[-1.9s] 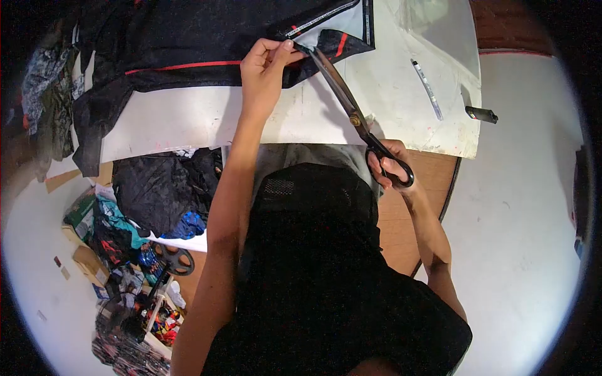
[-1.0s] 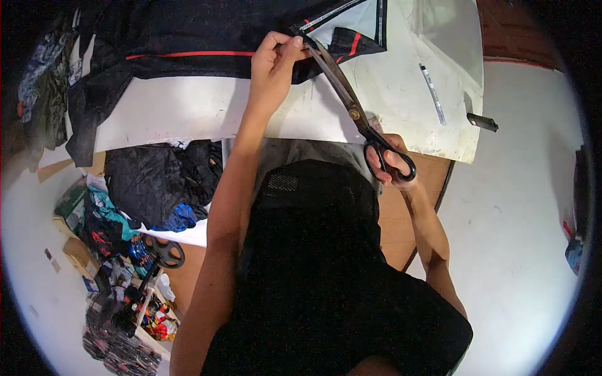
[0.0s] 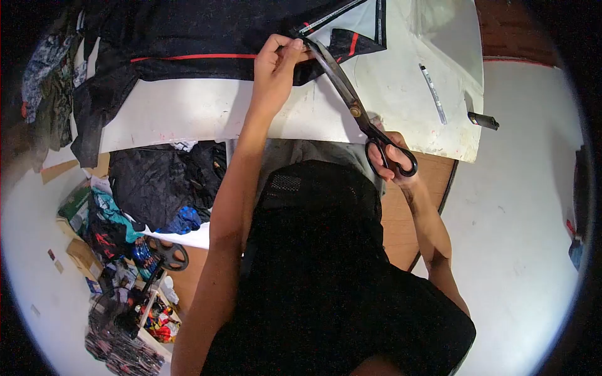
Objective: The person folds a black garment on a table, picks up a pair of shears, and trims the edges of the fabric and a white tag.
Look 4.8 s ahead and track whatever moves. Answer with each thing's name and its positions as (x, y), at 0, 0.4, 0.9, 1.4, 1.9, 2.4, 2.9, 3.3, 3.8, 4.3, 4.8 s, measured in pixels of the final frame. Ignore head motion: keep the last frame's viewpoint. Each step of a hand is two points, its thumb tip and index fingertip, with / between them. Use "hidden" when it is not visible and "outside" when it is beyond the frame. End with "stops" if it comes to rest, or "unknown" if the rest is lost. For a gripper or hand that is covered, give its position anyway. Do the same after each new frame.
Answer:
black-handled tailor shears: (357, 112) (353, 111) (398, 94) (381, 104) (370, 99) (358, 92) (362, 87) (362, 91) (364, 94) stops
black garment with red stripe: (224, 36) (223, 36) (226, 28) (220, 14) (220, 12) (209, 21) (200, 33) (203, 31) (208, 28) stops
left hand: (299, 42)/(301, 48) (296, 42)/(300, 48) (342, 83)/(333, 80) (310, 44)/(291, 25) (316, 33)/(306, 13) (308, 37)/(301, 15) (290, 32)/(288, 19) (307, 38)/(299, 18) (318, 39)/(313, 18) (320, 38)/(313, 21) (315, 30)/(311, 20)
right hand: (390, 148)/(383, 161) (379, 147)/(380, 160) (416, 134)/(409, 150) (399, 145)/(395, 159) (391, 138)/(389, 153) (381, 133)/(379, 146) (389, 129)/(380, 141) (387, 133)/(380, 143) (371, 142)/(376, 142) (365, 144)/(378, 143) (358, 141)/(379, 140)

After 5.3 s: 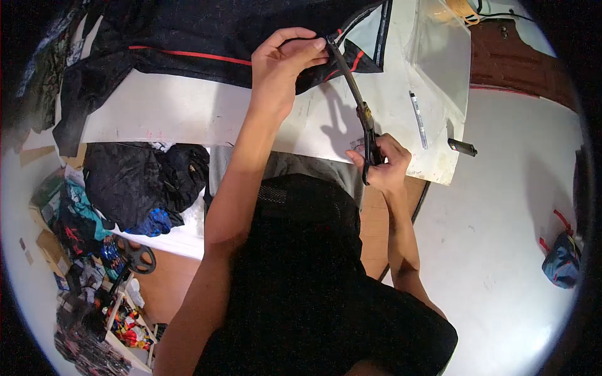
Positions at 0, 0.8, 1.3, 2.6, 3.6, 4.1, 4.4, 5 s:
black-handled tailor shears: (364, 112) (364, 109) (364, 109) (391, 23) (419, 51) (435, 76) (433, 68) (409, 52)
black garment with red stripe: (224, 33) (222, 35) (224, 35) (222, 17) (242, 9) (250, 8) (259, 7) (264, 2)
left hand: (320, 45)/(316, 34) (316, 47)/(309, 37) (316, 47)/(309, 37) (304, 45)/(306, 38) (351, 64)/(349, 52) (341, 56)/(341, 46) (330, 56)/(331, 46) (357, 81)/(348, 63)
right hand: (349, 153)/(373, 151) (350, 148)/(373, 145) (353, 146)/(371, 147) (346, 52)/(357, 60) (363, 74)/(373, 76) (389, 95)/(396, 105) (380, 87)/(392, 94) (378, 86)/(387, 90)

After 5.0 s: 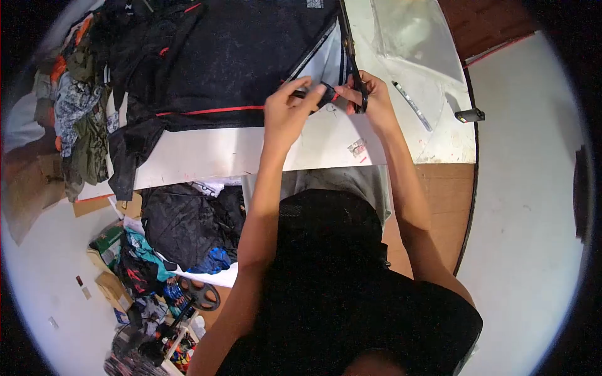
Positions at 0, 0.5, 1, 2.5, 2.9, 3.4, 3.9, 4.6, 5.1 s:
black-handled tailor shears: (350, 47) (354, 45) (355, 46) (338, 38) (352, 51) (359, 62) (358, 63) (373, 88) (366, 125)
black garment with red stripe: (224, 64) (230, 62) (230, 60) (223, 63) (222, 66) (235, 61) (238, 61) (237, 62) (235, 68)
left hand: (316, 92)/(307, 81) (329, 98)/(329, 89) (310, 88)/(313, 86) (297, 99)/(290, 92) (313, 89)/(304, 82) (323, 87)/(324, 89) (332, 90)/(331, 90) (315, 88)/(318, 89) (309, 92)/(312, 90)
right hand: (338, 88)/(350, 88) (341, 85)/(353, 83) (343, 85)/(353, 83) (326, 82)/(338, 80) (343, 95)/(353, 92) (348, 103)/(358, 101) (348, 103)/(358, 104) (376, 126)/(383, 131) (385, 158)/(392, 165)

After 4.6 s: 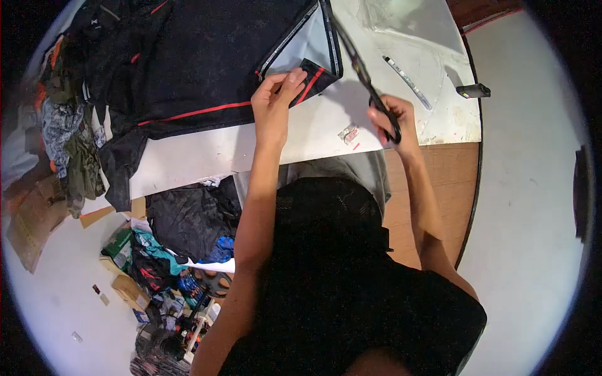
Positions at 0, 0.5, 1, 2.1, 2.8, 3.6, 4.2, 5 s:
black-handled tailor shears: (359, 68) (355, 110) (346, 111) (360, 89) (353, 82) (351, 63) (352, 67) (370, 128)
black garment with red stripe: (199, 64) (198, 70) (197, 71) (197, 74) (194, 70) (196, 87) (200, 86) (201, 92)
left hand: (292, 76)/(297, 76) (287, 80)/(290, 78) (281, 82)/(284, 79) (309, 110)/(316, 107) (303, 82)/(300, 76) (316, 125)/(310, 114) (317, 112)/(319, 108) (298, 112)/(303, 107)
right hand: (366, 112)/(375, 115) (379, 147)/(387, 152) (373, 143)/(385, 150) (378, 123)/(391, 137) (363, 120)/(375, 130) (336, 108)/(345, 106) (334, 113)/(344, 112) (387, 173)/(392, 172)

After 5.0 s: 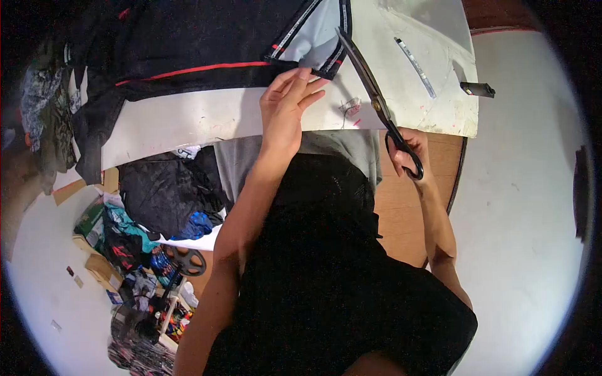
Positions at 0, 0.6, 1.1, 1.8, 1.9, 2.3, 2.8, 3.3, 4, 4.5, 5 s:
black-handled tailor shears: (378, 104) (386, 122) (383, 124) (382, 121) (382, 121) (398, 93) (385, 100) (376, 105) (364, 100) (364, 99) (379, 97)
black garment with red stripe: (196, 41) (192, 52) (193, 52) (193, 53) (193, 53) (197, 49) (197, 49) (193, 50) (185, 59) stops
left hand: (304, 76)/(308, 72) (312, 81)/(314, 77) (310, 81)/(312, 77) (315, 86)/(317, 81) (314, 85)/(317, 82) (342, 118)/(345, 111) (325, 88)/(315, 75) (303, 53)/(307, 48) (292, 50)/(300, 46) (296, 51)/(302, 47) (297, 51)/(298, 41)
right hand: (393, 154)/(395, 153) (411, 171)/(419, 165) (409, 169)/(418, 162) (407, 163)/(417, 159) (404, 162)/(416, 159) (411, 133)/(415, 143) (394, 142)/(404, 147) (398, 153)/(400, 149) (403, 141)/(395, 142) (400, 136)/(395, 140) (405, 134)/(401, 140)

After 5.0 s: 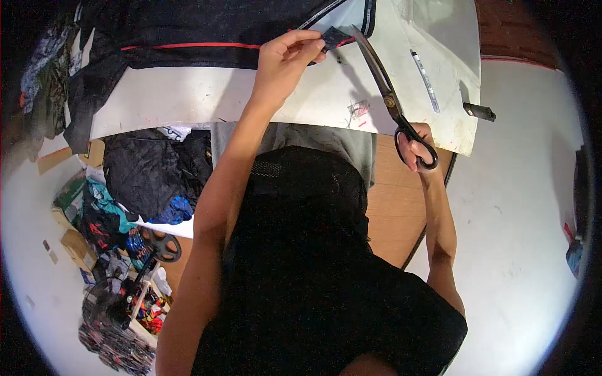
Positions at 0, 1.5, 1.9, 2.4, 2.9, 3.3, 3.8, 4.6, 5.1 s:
black-handled tailor shears: (390, 102) (371, 96) (370, 96) (367, 97) (364, 98) (359, 90) (357, 85) (369, 80) (365, 87)
black garment with red stripe: (209, 28) (213, 14) (211, 15) (213, 15) (212, 15) (211, 15) (209, 18) stops
left hand: (321, 44)/(323, 35) (301, 26)/(303, 22) (311, 32)/(309, 23) (303, 29)/(307, 25) (287, 25)/(293, 24) (284, 24)/(292, 23) (283, 26)/(293, 25) (298, 36)/(293, 23) (289, 22)/(299, 24)
right hand: (410, 141)/(404, 147) (398, 137)/(393, 146) (398, 137)/(392, 147) (397, 138)/(390, 147) (394, 142)/(390, 146) (387, 130)/(385, 137) (386, 124)/(387, 130) (397, 123)/(392, 133) (392, 132)/(385, 137)

